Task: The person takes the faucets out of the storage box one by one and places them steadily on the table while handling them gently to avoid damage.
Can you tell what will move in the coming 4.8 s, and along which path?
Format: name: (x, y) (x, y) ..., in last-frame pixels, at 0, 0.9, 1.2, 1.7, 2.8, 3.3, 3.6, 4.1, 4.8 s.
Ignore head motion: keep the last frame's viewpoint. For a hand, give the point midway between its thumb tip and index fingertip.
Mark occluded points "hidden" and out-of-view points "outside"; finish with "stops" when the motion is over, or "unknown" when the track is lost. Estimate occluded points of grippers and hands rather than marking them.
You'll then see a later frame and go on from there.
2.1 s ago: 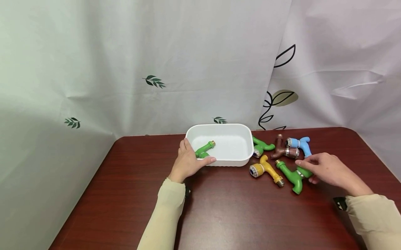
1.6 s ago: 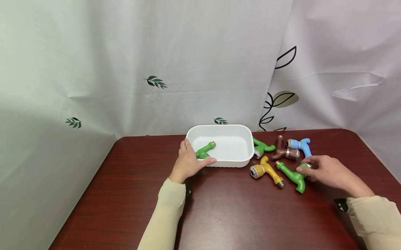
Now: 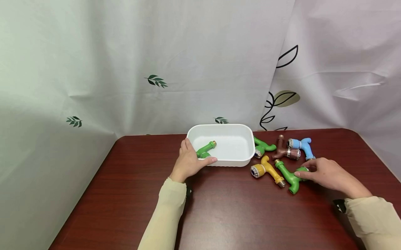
right hand: (299, 173) (304, 160) (303, 155) (295, 151) (256, 153) (243, 153) (234, 153) (217, 153) (204, 154)

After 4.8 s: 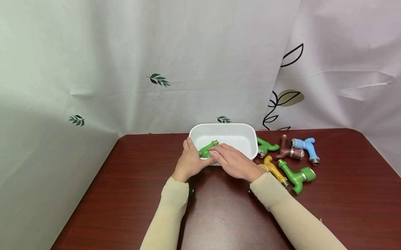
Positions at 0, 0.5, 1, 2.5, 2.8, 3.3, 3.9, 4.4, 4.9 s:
green faucet with ribbed knob: (206, 150) (206, 150) (206, 150) (213, 147) (214, 145) (213, 144) (216, 143) (219, 142) (221, 141)
right hand: (207, 153) (205, 153) (204, 156) (212, 155) (214, 152) (213, 149) (217, 143) (220, 143) (224, 144)

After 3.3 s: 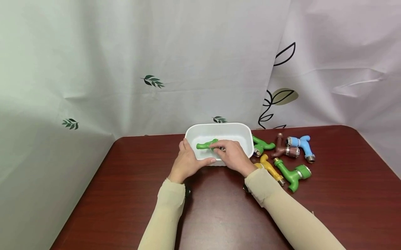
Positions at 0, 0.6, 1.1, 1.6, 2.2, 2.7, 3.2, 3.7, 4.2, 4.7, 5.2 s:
green faucet with ribbed knob: (209, 144) (212, 143) (214, 142) (217, 141) (221, 141) (227, 143) (237, 145) (243, 148) (250, 152) (259, 154) (272, 159)
right hand: (209, 149) (212, 143) (216, 143) (219, 144) (227, 145) (235, 147) (245, 150) (253, 154) (260, 158) (270, 161) (285, 166)

